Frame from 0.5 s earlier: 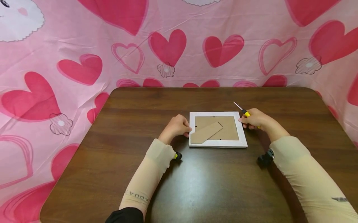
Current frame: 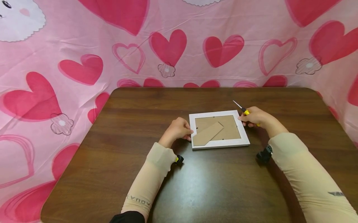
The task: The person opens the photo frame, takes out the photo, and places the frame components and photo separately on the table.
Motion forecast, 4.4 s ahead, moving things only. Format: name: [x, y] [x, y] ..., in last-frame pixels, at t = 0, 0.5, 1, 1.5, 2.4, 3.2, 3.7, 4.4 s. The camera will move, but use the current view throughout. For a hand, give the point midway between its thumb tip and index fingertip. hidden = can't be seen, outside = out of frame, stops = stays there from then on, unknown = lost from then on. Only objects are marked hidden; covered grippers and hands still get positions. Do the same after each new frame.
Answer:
yellow and black screwdriver: [246, 112] [248, 116] [240, 114] [226, 122] [212, 125] [210, 123] stops
left hand: [193, 134] [192, 132] [192, 130] [193, 127] stops
right hand: [241, 121] [245, 114] [242, 115] [227, 123] [215, 124] [212, 123] stops

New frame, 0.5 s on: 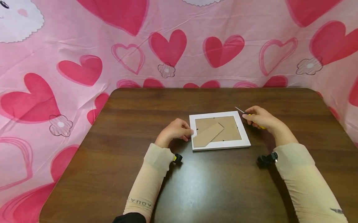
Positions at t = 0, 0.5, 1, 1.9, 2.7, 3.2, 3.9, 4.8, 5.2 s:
yellow and black screwdriver: [249, 117] [241, 115] [226, 123] [212, 126] [210, 124] [209, 120] [209, 123] [205, 122] [201, 122]
left hand: [192, 134] [192, 131] [194, 128] stops
right hand: [245, 115] [243, 116] [228, 124] [215, 125] [212, 124] [210, 122] [210, 124] [207, 125] [206, 123]

